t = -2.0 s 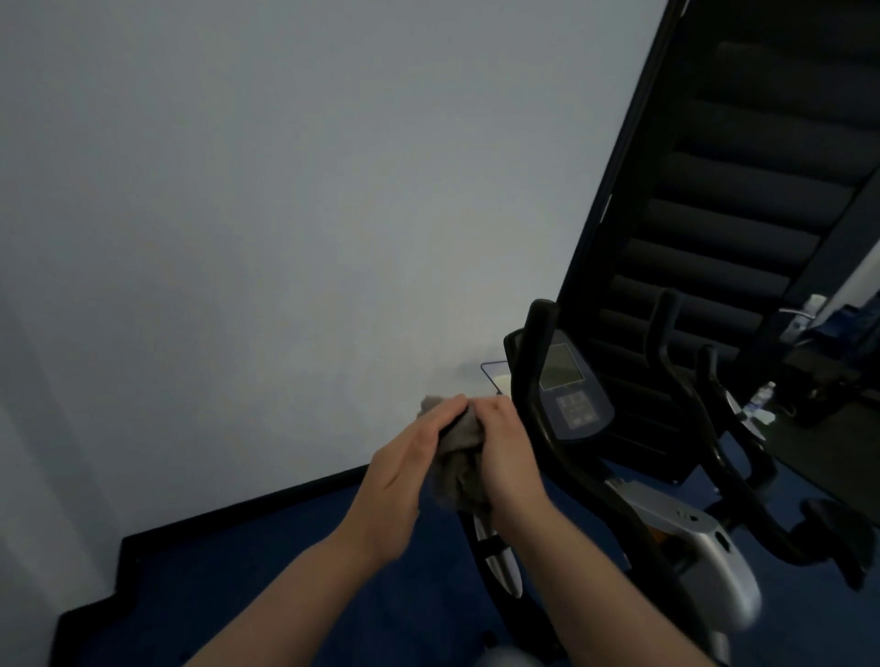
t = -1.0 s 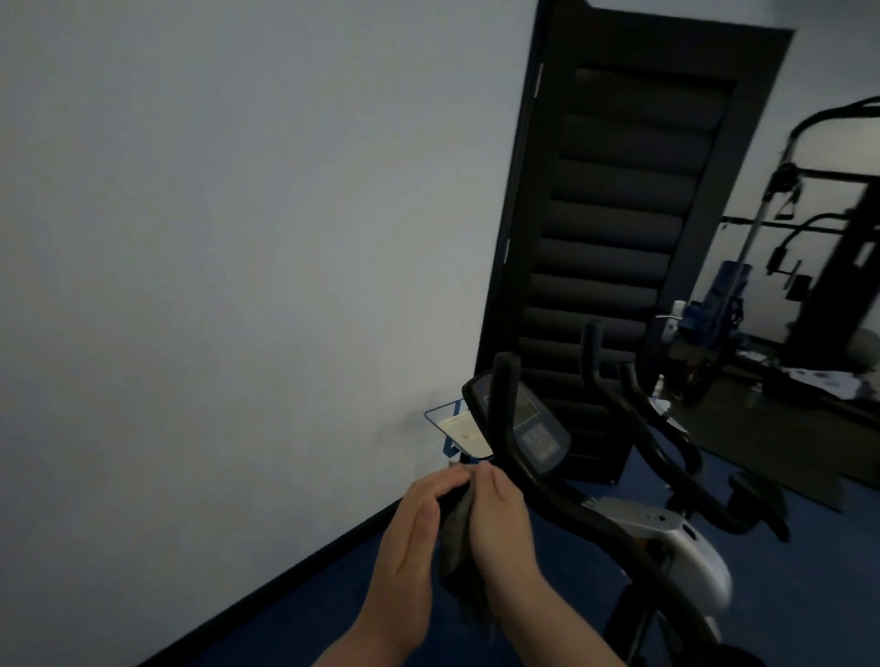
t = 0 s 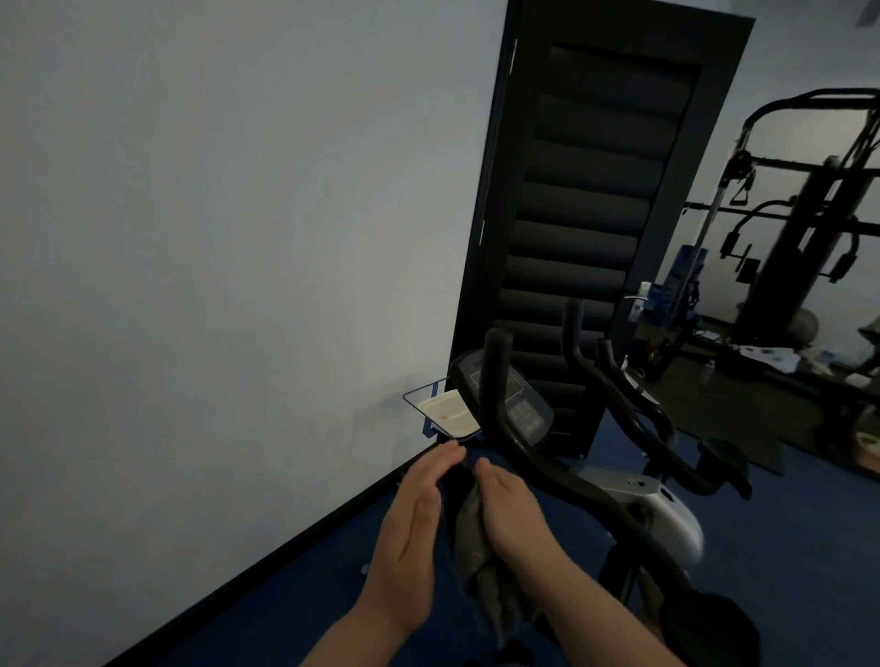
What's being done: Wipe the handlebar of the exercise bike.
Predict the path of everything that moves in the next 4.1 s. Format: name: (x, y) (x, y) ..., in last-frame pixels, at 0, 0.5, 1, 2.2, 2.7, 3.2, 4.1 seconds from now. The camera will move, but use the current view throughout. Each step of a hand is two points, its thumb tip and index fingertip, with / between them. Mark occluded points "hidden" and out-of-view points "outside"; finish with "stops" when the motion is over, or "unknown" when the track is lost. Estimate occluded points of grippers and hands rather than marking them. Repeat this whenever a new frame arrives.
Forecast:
gray cleaning cloth: (478, 564) (490, 567) (451, 493) (493, 584) (507, 627) (608, 664) (607, 657)
left hand: (432, 478)/(458, 446) (432, 480)/(458, 447) (438, 479)/(457, 443) (491, 448)/(488, 466) (485, 442)/(495, 457) (495, 489)/(510, 471) (519, 521)/(519, 540)
right hand: (477, 462)/(456, 491) (497, 518)/(466, 498) (455, 468)/(440, 430) (503, 540)/(501, 531) (509, 550)/(509, 557) (554, 594)/(572, 618) (582, 642)/(577, 621)

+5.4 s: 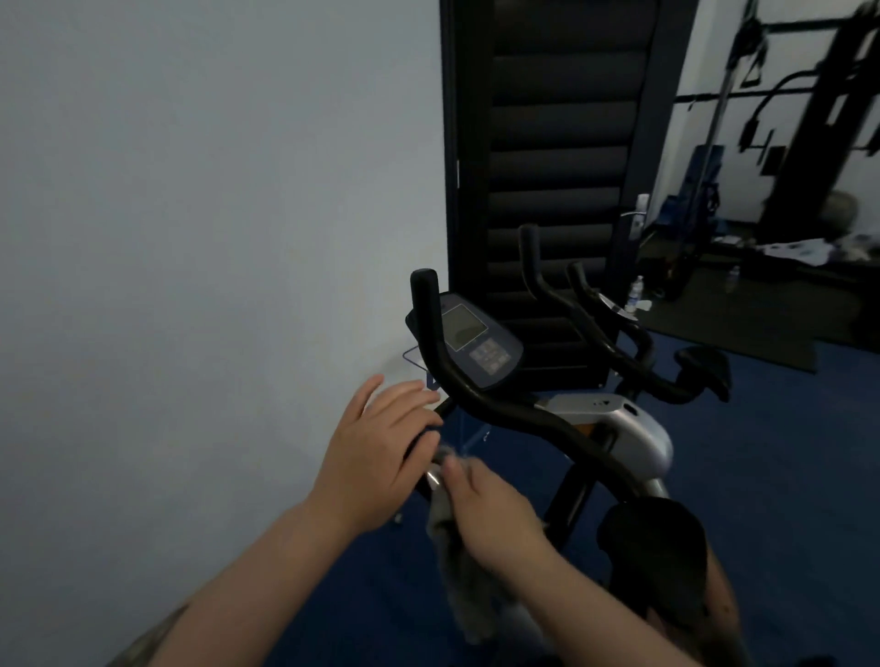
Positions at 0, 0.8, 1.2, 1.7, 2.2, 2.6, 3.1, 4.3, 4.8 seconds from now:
gray cleaning cloth: (455, 554) (435, 516) (429, 498) (404, 470) (397, 467) (430, 584) (537, 586) (469, 346) (425, 313)
left hand: (433, 429)/(438, 426) (395, 410)/(425, 384) (376, 420)/(404, 385) (379, 428)/(385, 377) (377, 436)/(388, 383) (436, 440)/(457, 426) (467, 455)/(464, 491) (423, 416)/(388, 377) (425, 413)/(390, 381)
right hand: (440, 455)/(436, 483) (425, 426)/(421, 430) (422, 408)/(410, 433) (396, 384)/(362, 397) (382, 426)/(378, 410) (443, 484)/(446, 463) (491, 508)/(500, 532) (464, 339)/(447, 316) (429, 330)/(418, 299)

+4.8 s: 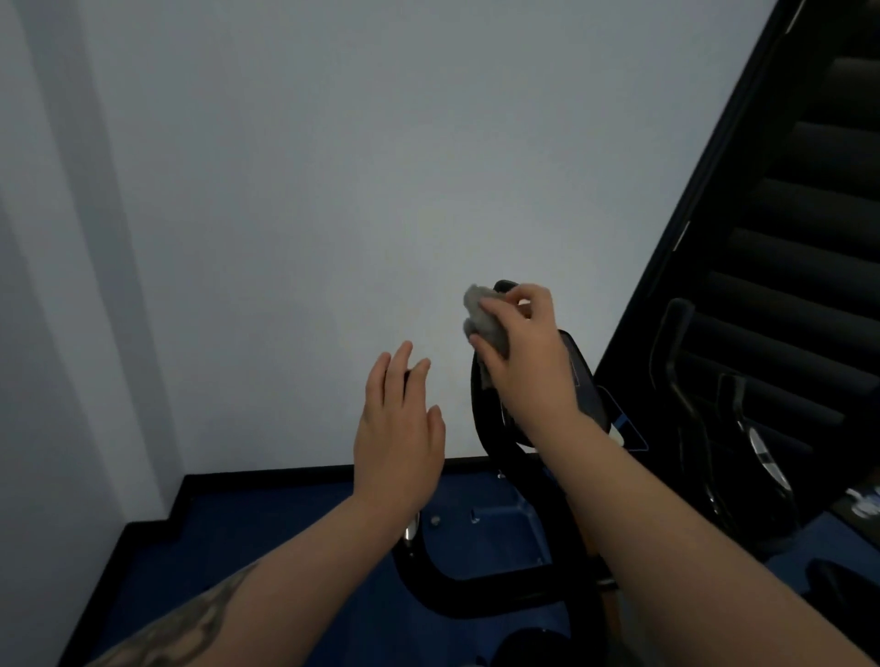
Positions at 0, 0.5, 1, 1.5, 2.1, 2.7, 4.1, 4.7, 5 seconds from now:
gray cleaning cloth: (484, 319) (496, 304) (504, 343) (500, 378) (499, 371) (477, 374) (516, 418) (539, 472) (558, 483)
left hand: (432, 406)/(423, 361) (436, 406)/(426, 363) (436, 406)/(427, 368) (437, 405)/(428, 369) (439, 408)/(430, 372) (433, 408)/(431, 373) (437, 443)/(432, 395) (457, 459)/(482, 439) (467, 472)/(494, 469)
right hand: (478, 336)/(486, 304) (496, 334)/(489, 307) (501, 328)/(502, 314) (501, 362)/(494, 371) (478, 375)/(476, 356) (463, 382)/(460, 366) (506, 408)/(502, 402) (536, 481)/(534, 450) (547, 483)/(546, 452)

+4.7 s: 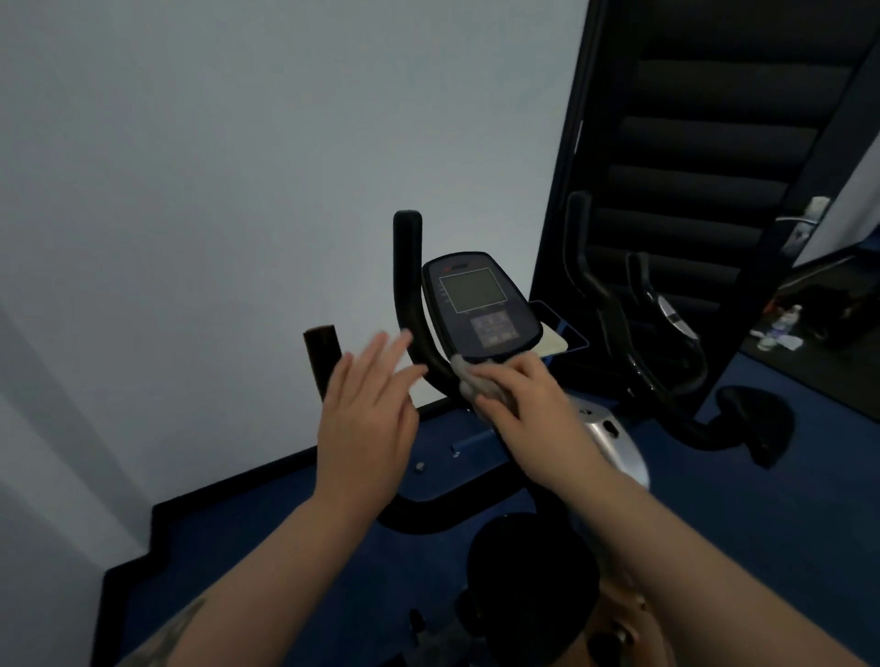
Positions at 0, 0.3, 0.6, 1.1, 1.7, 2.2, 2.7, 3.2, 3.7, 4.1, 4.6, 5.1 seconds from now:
gray cleaning cloth: (477, 384) (497, 388) (557, 433) (577, 441) (545, 405) (552, 430) (578, 410) (562, 419) (529, 419) (543, 417) (492, 438) (444, 487)
left hand: (399, 395)/(418, 369) (411, 404)/(435, 394) (466, 455)/(475, 451) (472, 455)/(427, 506) (460, 446)/(422, 502) (462, 443)/(420, 501) (463, 443)/(425, 502) (461, 440)/(422, 498) (460, 444)/(422, 500) (459, 443)/(420, 500) (439, 451)/(419, 499) (386, 419)/(388, 445)
right hand: (476, 392)/(469, 365) (487, 391)/(481, 364) (538, 443)/(529, 411) (566, 446)/(555, 411) (536, 413)/(535, 384) (547, 425)/(546, 415) (581, 403)/(573, 399) (544, 398)/(534, 397) (520, 403)/(514, 406) (547, 403)/(534, 400) (508, 420)/(499, 415) (438, 495)/(429, 459)

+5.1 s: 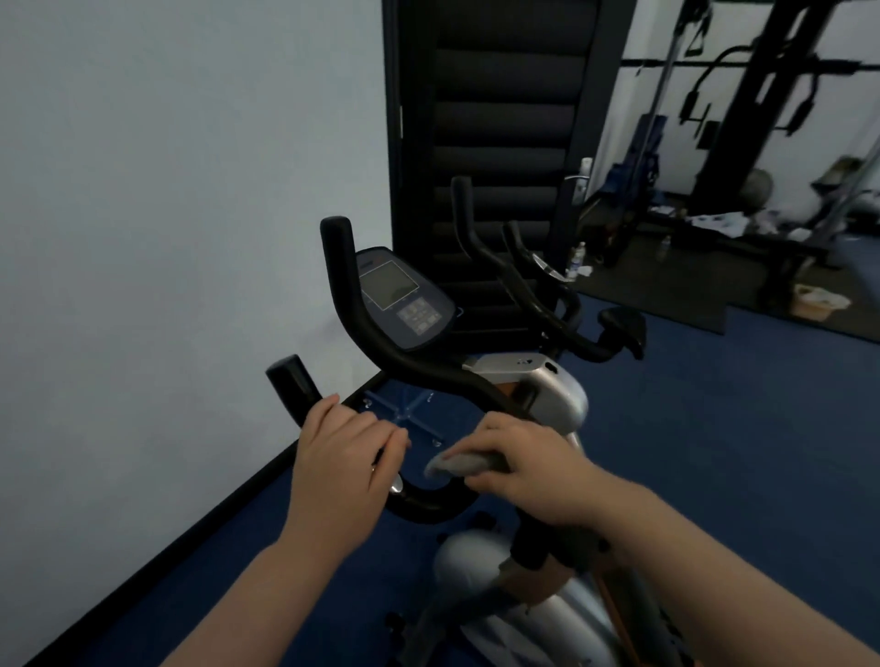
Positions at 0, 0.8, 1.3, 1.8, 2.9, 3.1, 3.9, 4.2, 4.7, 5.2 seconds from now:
gray cleaning cloth: (465, 465) (370, 516) (315, 443) (364, 496) (360, 495) (370, 507) (345, 472) (309, 432) (304, 435) (374, 494)
left hand: (392, 427)/(395, 452) (304, 392)/(318, 346) (281, 386)/(311, 347) (286, 383)/(314, 346) (288, 384)/(319, 353) (288, 387)/(316, 354) (260, 385)/(308, 349) (264, 384)/(299, 346) (273, 387)/(302, 349) (299, 389)/(319, 349)
right hand: (463, 474)/(439, 447) (384, 457)/(383, 446) (330, 402)/(334, 395) (380, 447)/(374, 438) (370, 458)/(371, 441) (396, 442)/(387, 455) (359, 437)/(361, 419) (319, 366)/(310, 370) (302, 371)/(293, 372) (349, 489)/(371, 449)

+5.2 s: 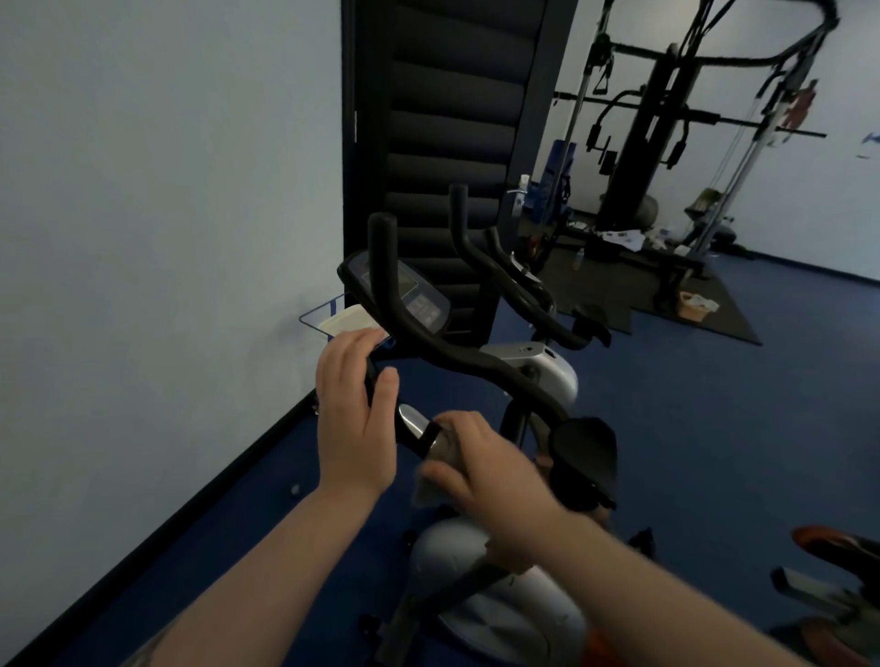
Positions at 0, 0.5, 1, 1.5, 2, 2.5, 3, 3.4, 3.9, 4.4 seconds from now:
gray cleaning cloth: (439, 462) (501, 457) (503, 433) (515, 401) (497, 356) (484, 342) (461, 324) (432, 309) (437, 275) (435, 282)
left hand: (384, 365)/(387, 330) (426, 404)/(419, 363) (457, 410)/(450, 437) (455, 401)/(444, 410) (426, 358)/(434, 372) (423, 357)/(432, 375) (422, 359)/(434, 376) (420, 358)/(432, 376) stops
right hand: (419, 459)/(426, 424) (495, 489)/(466, 448) (520, 457)/(477, 440) (513, 426)/(490, 415) (491, 374)/(472, 346) (475, 362)/(451, 335) (455, 329)/(430, 303) (425, 316)/(411, 291) (435, 272)/(424, 244) (431, 269)/(413, 243)

